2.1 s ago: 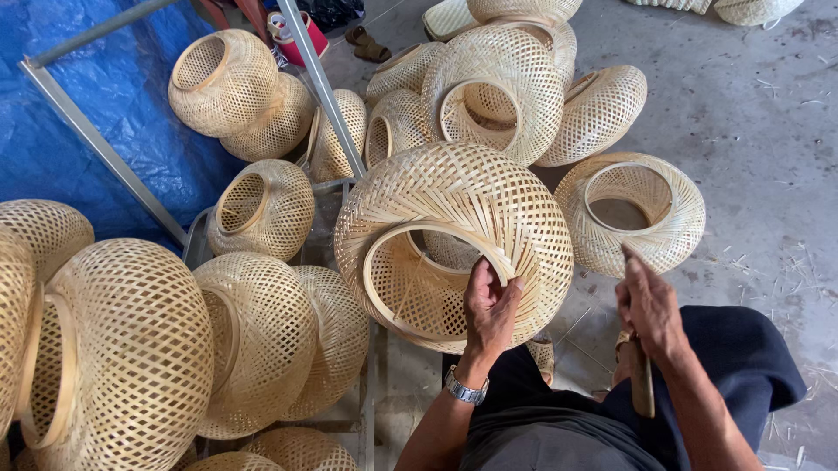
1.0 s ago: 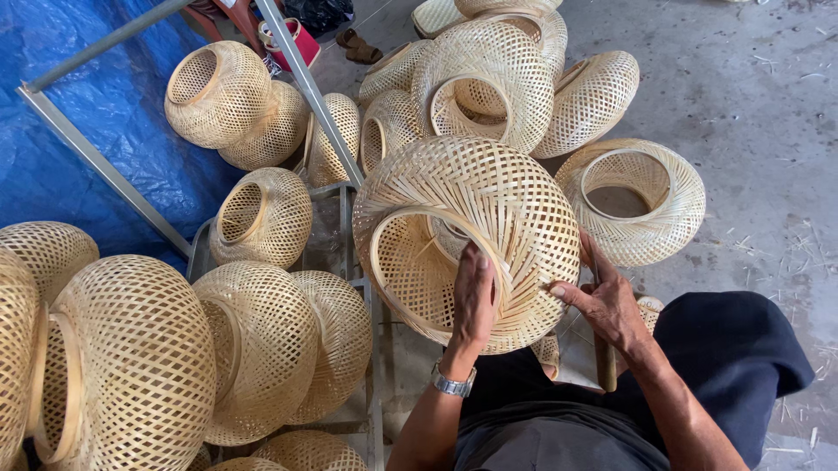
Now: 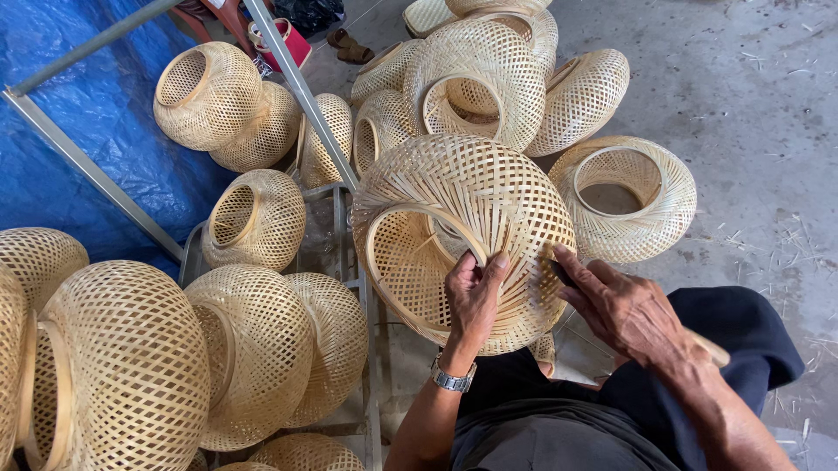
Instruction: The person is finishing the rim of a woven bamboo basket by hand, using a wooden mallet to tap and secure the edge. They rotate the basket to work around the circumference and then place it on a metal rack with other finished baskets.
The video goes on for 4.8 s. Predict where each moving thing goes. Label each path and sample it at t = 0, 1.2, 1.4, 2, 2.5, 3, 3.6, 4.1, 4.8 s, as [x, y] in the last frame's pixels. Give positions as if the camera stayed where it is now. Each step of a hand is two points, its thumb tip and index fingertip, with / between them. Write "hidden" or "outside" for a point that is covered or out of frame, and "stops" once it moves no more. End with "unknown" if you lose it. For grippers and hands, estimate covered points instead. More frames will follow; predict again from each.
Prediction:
round woven bamboo basket: [463, 242] [470, 241] [467, 236] [468, 241] [467, 241] [469, 240] [442, 245] [431, 252] [429, 255]
wooden-handled knife: [642, 318] [662, 303] [642, 315] [632, 323] [630, 313] [632, 311] [591, 338] [571, 333] [582, 326]
left hand: [503, 259]/[505, 262] [481, 259]/[485, 260] [477, 263]/[480, 266] [501, 272]/[501, 278] [521, 283]/[522, 270] [523, 281]/[523, 269] [515, 270]/[512, 256] [520, 280]/[517, 269] [515, 280]/[509, 261]
right hand: [564, 297]/[558, 245] [608, 262]/[619, 225] [585, 286]/[584, 241] [580, 291]/[592, 236] [573, 297]/[583, 233] [559, 297]/[563, 225] [548, 308]/[558, 281] [520, 302]/[528, 250] [541, 283]/[541, 246]

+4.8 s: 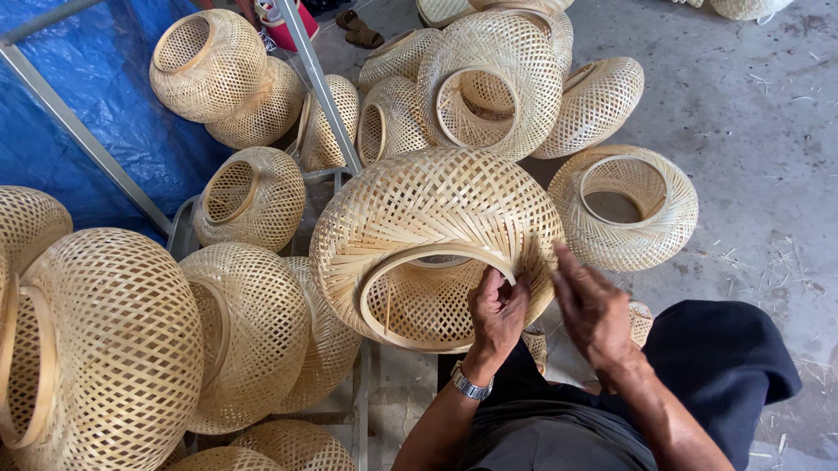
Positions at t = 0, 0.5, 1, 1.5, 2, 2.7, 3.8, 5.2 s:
round woven bamboo basket: [437, 246] [431, 243] [427, 249] [422, 254] [420, 251] [433, 243] [435, 241] [456, 244]
wooden-handled knife: [593, 327] [608, 331] [568, 344] [560, 338] [573, 319] [611, 339] [603, 301] [646, 286]
left hand: [523, 277]/[519, 258] [510, 270]/[504, 255] [510, 274]/[505, 258] [511, 279]/[497, 253] [503, 275]/[491, 252] [489, 274]/[483, 256] [493, 281]/[488, 261] [499, 287]/[499, 275]
right hand: [553, 281]/[557, 245] [569, 288]/[579, 261] [522, 308]/[530, 252] [510, 303]/[506, 250] [531, 282]/[527, 242] [568, 294]/[581, 258] [530, 296]/[499, 264] [574, 284]/[568, 207]

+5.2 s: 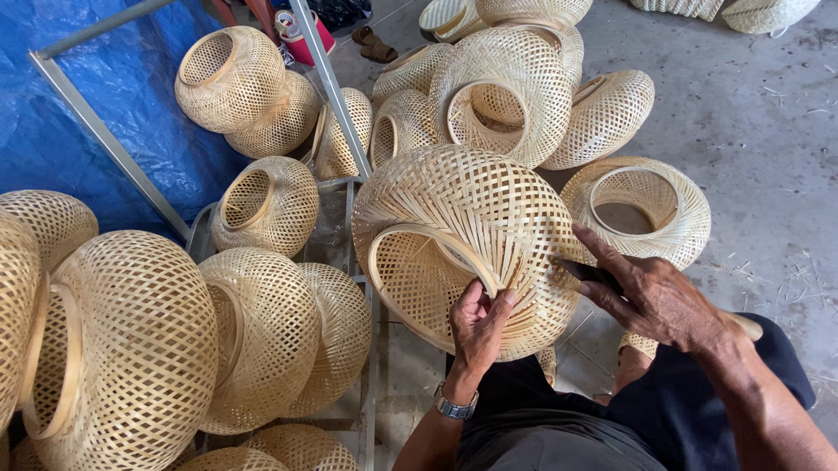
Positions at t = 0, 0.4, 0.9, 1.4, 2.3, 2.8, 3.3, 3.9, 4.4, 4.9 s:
round woven bamboo basket: [467, 251] [473, 252] [479, 253] [485, 254] [489, 260] [493, 255] [494, 255] [495, 259] [497, 255] [491, 253]
wooden-handled knife: [655, 296] [684, 282] [678, 279] [657, 297] [663, 299] [669, 284] [702, 306] [659, 329] [659, 315] [703, 318]
left hand: [509, 294]/[510, 283] [513, 302]/[513, 286] [508, 306]/[512, 293] [505, 309]/[506, 299] [495, 314]/[495, 309] [493, 305]/[496, 298] [498, 301]/[500, 296] [509, 301]/[511, 288] [518, 297]/[520, 288] [513, 297]/[510, 293]
right hand: [583, 292]/[578, 217] [573, 293]/[546, 226] [584, 294]/[533, 256] [584, 286]/[560, 255] [570, 312]/[536, 246] [591, 294]/[544, 258] [609, 286]/[598, 232] [568, 321]/[537, 278] [590, 302]/[573, 259] [630, 271]/[626, 227]

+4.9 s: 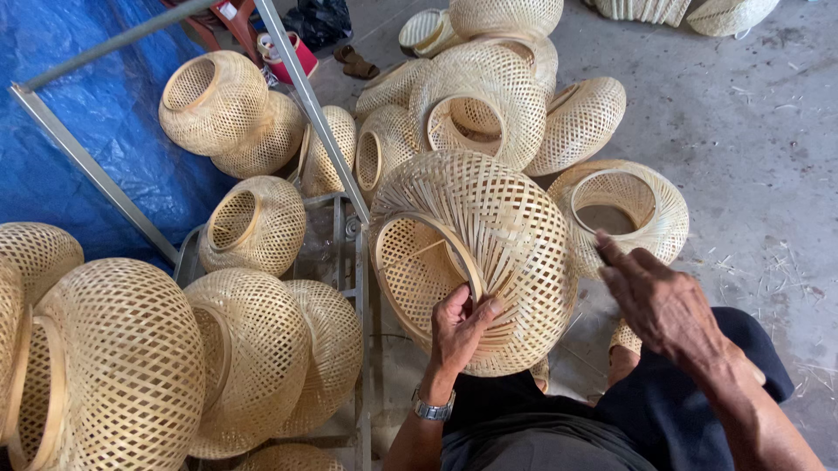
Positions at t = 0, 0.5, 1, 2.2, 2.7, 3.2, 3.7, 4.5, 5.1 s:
round woven bamboo basket: [473, 262] [476, 263] [474, 264] [466, 271] [470, 274] [462, 260] [453, 248] [460, 255] [450, 254]
wooden-handled knife: [678, 314] [663, 313] [648, 308] [652, 299] [612, 338] [615, 352] [608, 338] [585, 330] [578, 320]
left hand: [496, 304]/[494, 300] [502, 307]/[501, 308] [497, 307]/[496, 305] [487, 311]/[487, 305] [479, 305]/[467, 284] [484, 264]/[468, 234] [496, 273]/[457, 226] [498, 283]/[451, 232] [491, 281]/[437, 230]
right hand: [607, 272]/[600, 229] [572, 307]/[547, 244] [570, 300]/[538, 259] [610, 239]/[625, 220] [555, 309]/[572, 240] [610, 286]/[601, 272] [594, 296]/[587, 278] [538, 301]/[571, 246] [529, 293]/[563, 237]

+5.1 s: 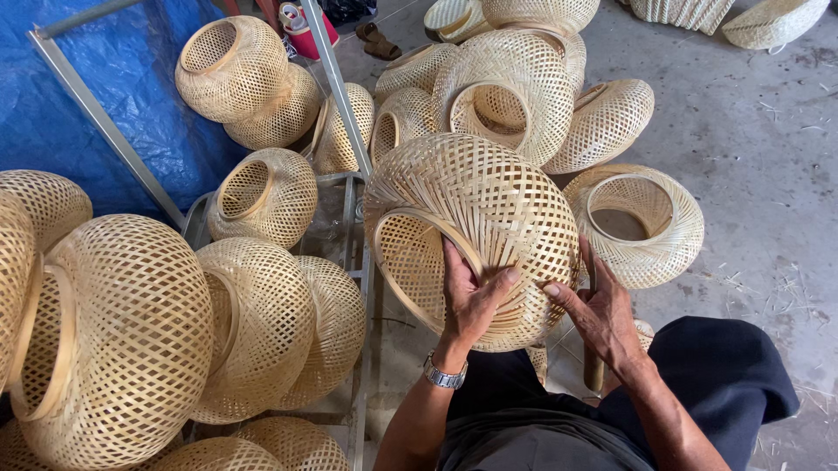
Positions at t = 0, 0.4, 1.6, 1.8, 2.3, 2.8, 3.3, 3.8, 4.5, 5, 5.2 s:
wooden-handled knife: [593, 321] [619, 315] [591, 265] [591, 263] [632, 259] [633, 315] [616, 317] [652, 304] [625, 330] [610, 324] [608, 321]
left hand: [513, 272]/[461, 215] [507, 265]/[462, 214] [503, 259]/[476, 206] [504, 257]/[476, 203] [507, 273]/[458, 209] [496, 284]/[456, 223] [494, 294]/[456, 229] [487, 295]/[450, 227] [510, 289]/[468, 229] [520, 295]/[472, 237] [519, 294]/[473, 237]
right hand: [547, 289]/[586, 236] [565, 283]/[575, 240] [536, 294]/[524, 261] [535, 295]/[521, 260] [572, 255]/[569, 229] [594, 279]/[587, 236] [556, 306]/[539, 246] [601, 260]/[604, 224] [581, 304]/[589, 272] [553, 303]/[558, 278] [548, 299]/[554, 278]

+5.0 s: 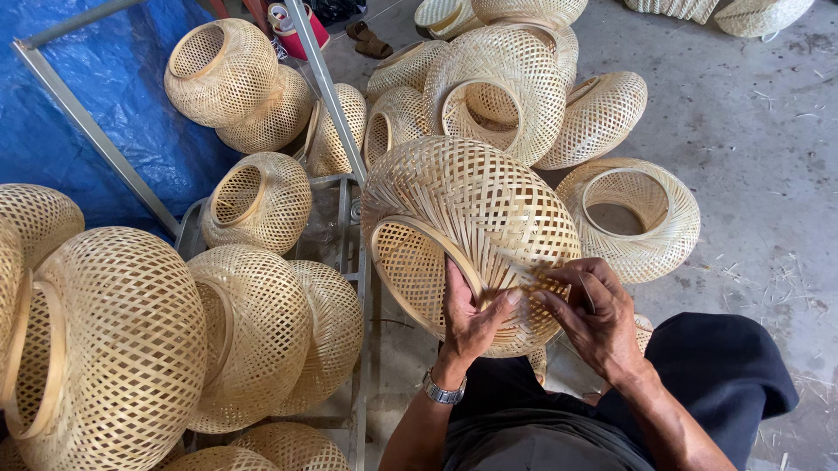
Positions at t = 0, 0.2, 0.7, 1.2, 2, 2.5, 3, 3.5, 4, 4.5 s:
round woven bamboo basket: [471, 245] [470, 244] [465, 246] [465, 241] [461, 241] [461, 241] [458, 240] [460, 240] [454, 244] [449, 245]
wooden-handled knife: [602, 321] [601, 318] [597, 314] [604, 303] [653, 290] [656, 288] [640, 304] [629, 310] [616, 329] [599, 339]
left hand: [511, 294]/[461, 238] [510, 293]/[462, 237] [507, 293]/[455, 235] [506, 289]/[484, 256] [513, 281]/[489, 245] [510, 283]/[483, 243] [484, 273]/[477, 252] [508, 281]/[482, 246] [506, 276]/[485, 245] [496, 276]/[478, 249]
right hand: [545, 301]/[548, 275] [540, 298]/[545, 276] [542, 295]/[548, 265] [560, 270]/[572, 230] [554, 294]/[534, 244] [560, 287]/[521, 258] [599, 247]/[599, 212] [577, 269]/[578, 230] [561, 290]/[569, 248] [547, 309]/[553, 265]

